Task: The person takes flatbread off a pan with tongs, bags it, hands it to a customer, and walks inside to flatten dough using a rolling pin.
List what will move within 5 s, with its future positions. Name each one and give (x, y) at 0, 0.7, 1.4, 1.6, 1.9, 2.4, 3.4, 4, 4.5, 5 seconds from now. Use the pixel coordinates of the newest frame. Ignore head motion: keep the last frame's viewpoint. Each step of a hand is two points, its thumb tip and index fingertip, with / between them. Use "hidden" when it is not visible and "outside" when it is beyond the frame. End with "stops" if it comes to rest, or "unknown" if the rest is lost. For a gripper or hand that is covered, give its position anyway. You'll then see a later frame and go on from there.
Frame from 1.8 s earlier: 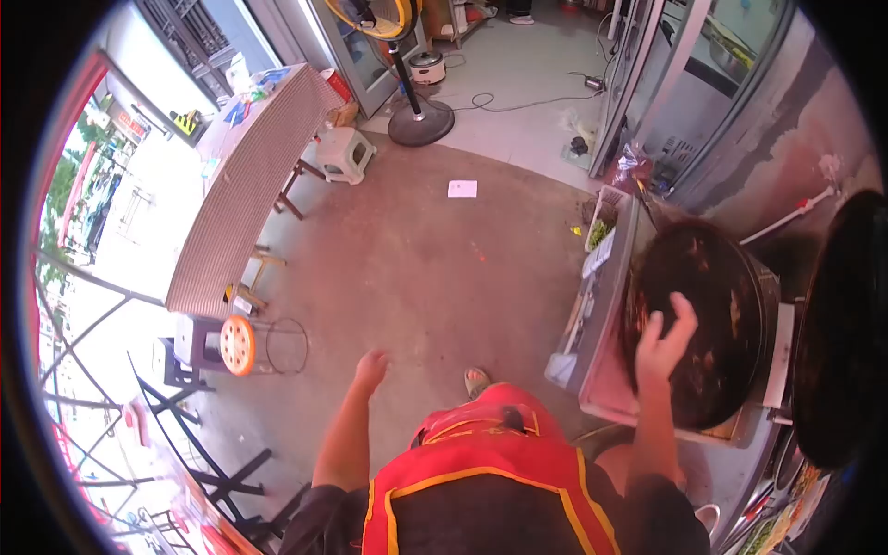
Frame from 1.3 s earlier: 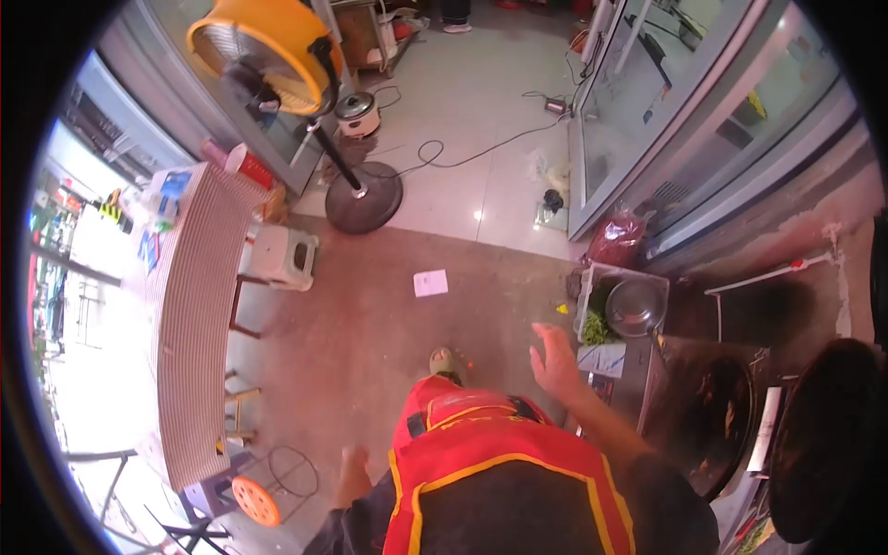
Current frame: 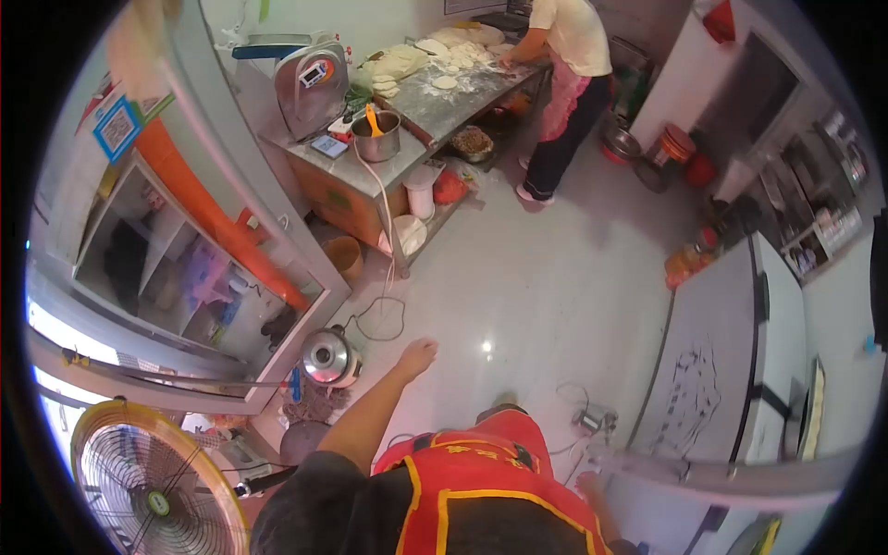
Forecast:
long wooden rolling pin: (407, 122) (407, 122) (431, 129) (428, 120) (422, 101) (436, 92) (418, 82) (429, 89) (448, 97) (447, 97)
round flatbread dough: (444, 82) (444, 82) (443, 83) (448, 92) (465, 83) (440, 101) (433, 103) (433, 103) (439, 116) (433, 121)
left hand: (434, 348)/(434, 351) (431, 137)/(421, 133) (468, 140)/(460, 143) (479, 128)/(474, 130) (458, 115)/(452, 114) (445, 110)/(436, 107) (394, 83)/(379, 78) (412, 96)/(397, 95) (446, 107)/(444, 109) (439, 112)/(428, 110)
right hand: (571, 479)/(572, 477) (536, 139)/(534, 134) (444, 80)/(438, 70) (449, 89)/(440, 80) (459, 81)/(457, 72) (440, 87)/(430, 80) (432, 66)/(429, 59) (451, 76)/(445, 72) (432, 110)/(424, 113) (462, 84)/(456, 81)

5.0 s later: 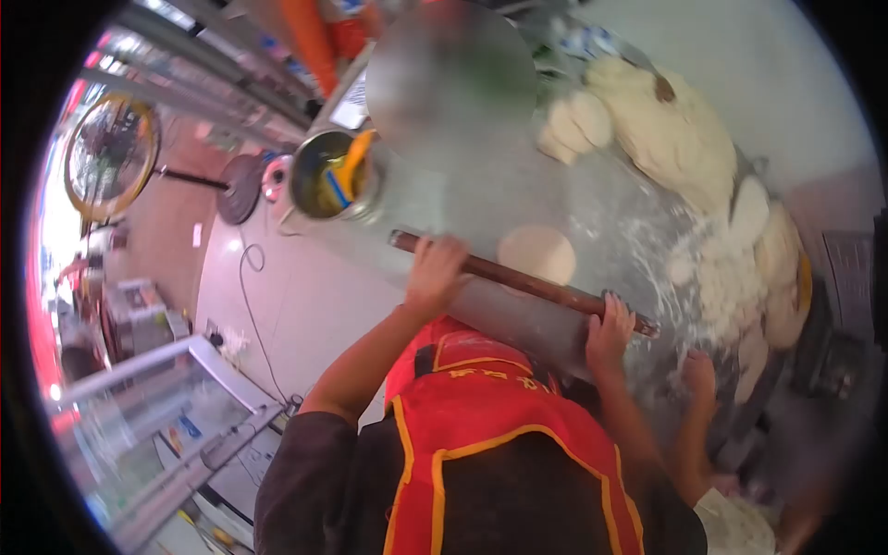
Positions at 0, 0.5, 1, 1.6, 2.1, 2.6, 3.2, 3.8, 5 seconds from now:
long wooden rolling pin: (524, 283) (563, 213) (554, 218) (508, 279) (526, 291) (575, 216) (563, 225) (510, 291) (533, 278)
round flatbread dough: (537, 259) (537, 259) (537, 259) (531, 239) (539, 254) (539, 254) (539, 254) (524, 248) (542, 250)
left hand: (467, 273)/(468, 249) (529, 153)/(524, 116) (515, 161)/(506, 124) (451, 269)/(457, 260) (461, 276)/(468, 262) (559, 151)/(561, 113) (534, 171)/(531, 131) (458, 279)/(462, 270) (477, 262)/(472, 221)
right hand: (596, 308)/(609, 292) (633, 221)/(655, 202) (622, 228)/(644, 209) (529, 221)/(537, 210) (579, 304)/(589, 296) (647, 228)/(668, 213) (628, 243)/(648, 226) (520, 217)/(532, 210) (579, 320)/(606, 297)

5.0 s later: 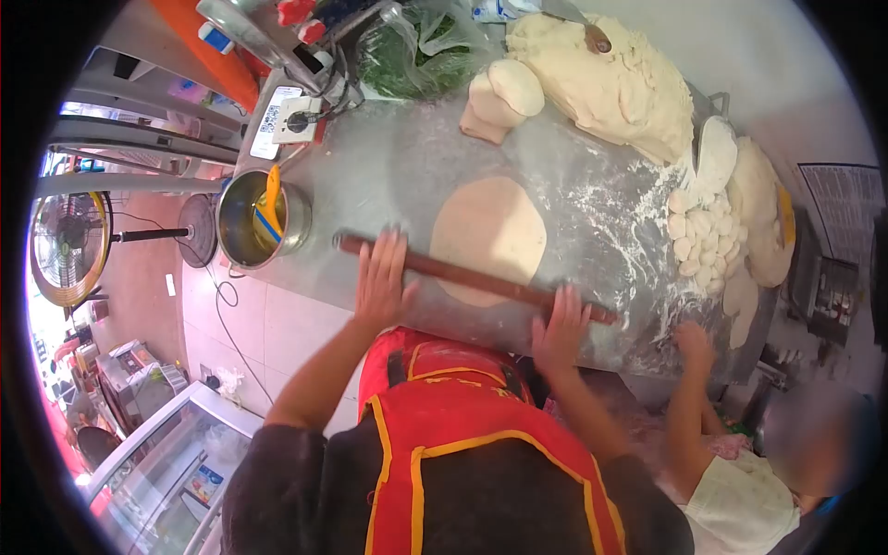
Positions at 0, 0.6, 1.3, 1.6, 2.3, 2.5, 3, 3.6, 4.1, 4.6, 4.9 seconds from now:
long wooden rolling pin: (477, 280) (478, 282) (350, 236) (362, 231) (362, 231) (362, 231) (362, 231) (363, 256) (491, 277) (505, 207) (485, 251)
round flatbread dough: (488, 240) (488, 240) (487, 248) (578, 266) (610, 309) (609, 310) (488, 246) (497, 251) (500, 236) stops
left hand: (419, 271)/(403, 230) (402, 282)/(407, 257) (357, 309)/(332, 277) (541, 265)/(542, 239) (605, 283)/(600, 268) (600, 298)/(596, 284) (471, 292)/(462, 286) (353, 310)/(339, 293) (432, 266)/(420, 233) (458, 173)/(447, 134) (424, 211)/(417, 186)
right hand: (541, 308)/(566, 280) (552, 300)/(554, 269) (509, 235)/(518, 223) (631, 297)/(635, 282) (622, 326)/(646, 311) (605, 319)/(634, 304) (502, 289)/(487, 259) (521, 279)/(534, 239) (569, 305)/(587, 280) (591, 220)/(610, 196) (572, 265)/(594, 239)

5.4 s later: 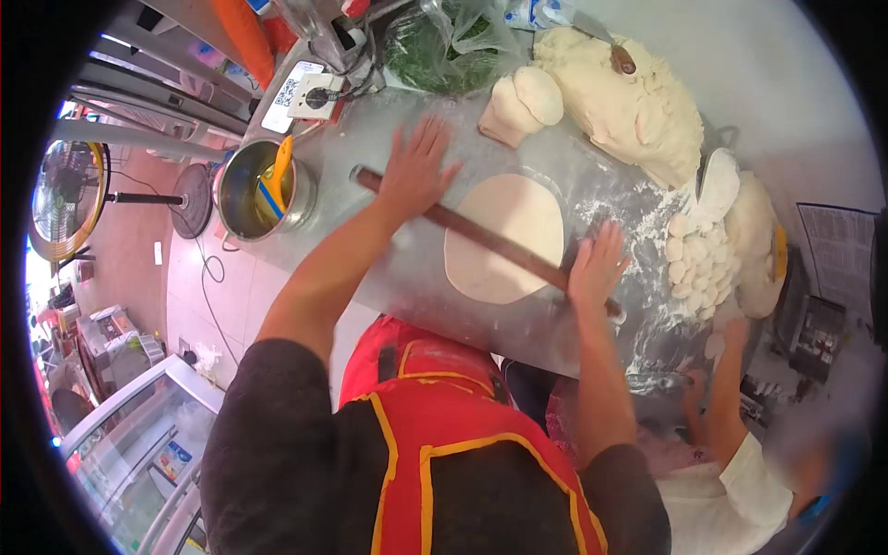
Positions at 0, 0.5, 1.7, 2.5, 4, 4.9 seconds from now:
long wooden rolling pin: (486, 239) (469, 297) (496, 341) (460, 327) (424, 289) (540, 187)
left hand: (449, 176)/(441, 137) (381, 302)/(376, 286) (451, 391)/(435, 380) (422, 379)/(411, 376) (382, 351)/(371, 348) (499, 121)/(496, 81)
right hand: (582, 250)/(604, 229) (540, 307)/(542, 280) (554, 298)/(553, 264) (515, 286)/(508, 250) (448, 249)/(441, 214) (625, 209)/(647, 194)

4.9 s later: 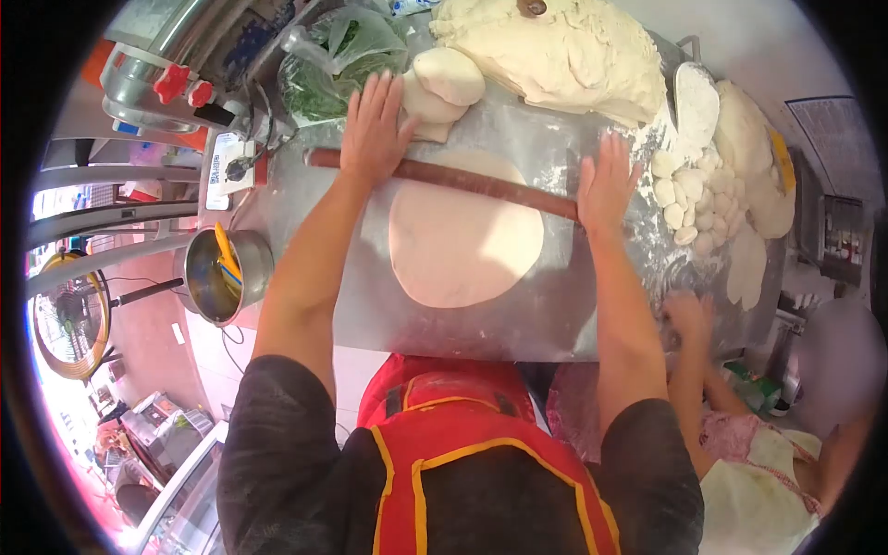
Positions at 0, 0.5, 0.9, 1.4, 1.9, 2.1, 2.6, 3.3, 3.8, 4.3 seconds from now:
long wooden rolling pin: (469, 182) (442, 288) (396, 337) (287, 283) (294, 295) (294, 295) (294, 295) (308, 290) (414, 337) (362, 307)
round flatbread dough: (465, 229) (465, 229) (465, 229) (467, 232) (480, 266) (506, 204) (480, 269) (476, 255) stops
left hand: (410, 123)/(389, 83) (389, 244)/(373, 206) (340, 349)/(331, 336) (319, 336)/(292, 321) (426, 240)/(442, 233) (428, 200)/(449, 185) (385, 308)/(395, 283) (319, 362)/(309, 359) (369, 357)/(362, 341) (328, 360)/(320, 335)
right hand: (587, 168)/(608, 142) (553, 292)/(573, 264) (550, 288)/(556, 262) (486, 203)/(499, 185) (546, 269)/(542, 251) (596, 261)/(591, 239) (517, 315)/(519, 285) (472, 249)/(495, 212) (485, 290)/(489, 251) (442, 253)/(435, 215)

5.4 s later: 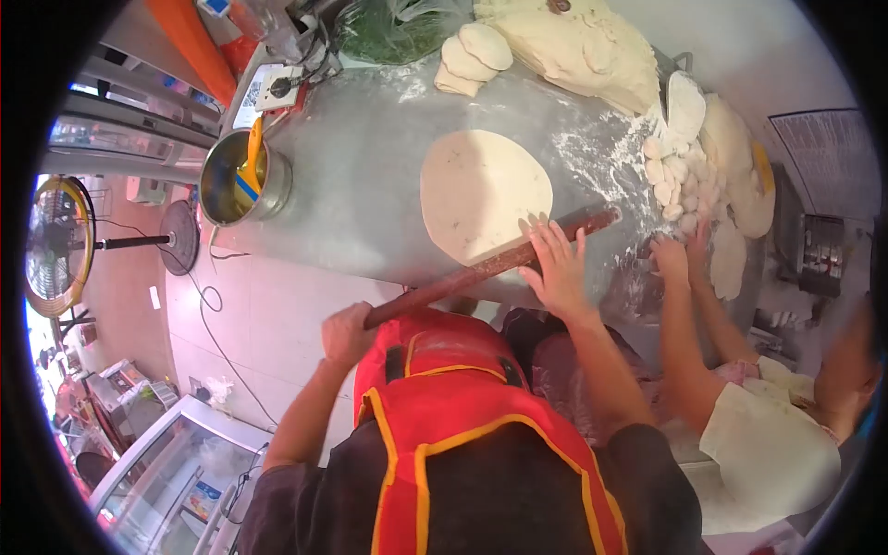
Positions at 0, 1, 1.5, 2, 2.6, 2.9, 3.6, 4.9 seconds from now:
long wooden rolling pin: (475, 273) (527, 240) (458, 257) (564, 242) (499, 262) (444, 279) (332, 177) (385, 137)
round flatbread dough: (484, 197) (484, 197) (484, 197) (484, 197) (484, 197) (484, 197) (490, 197) (623, 50)
left hand: (372, 323)/(363, 318) (543, 218)/(552, 182) (454, 230)/(463, 193) (587, 214)/(599, 185) (506, 235)/(515, 205) (391, 258)/(396, 236) (316, 248)/(302, 235) (476, 110)/(463, 84)
right hand: (529, 269)/(535, 235) (529, 352)/(541, 347) (485, 354)/(498, 344) (570, 337)/(580, 337) (505, 361)/(519, 356) (520, 344)/(528, 334) (531, 206)/(548, 204) (600, 142)/(628, 133)

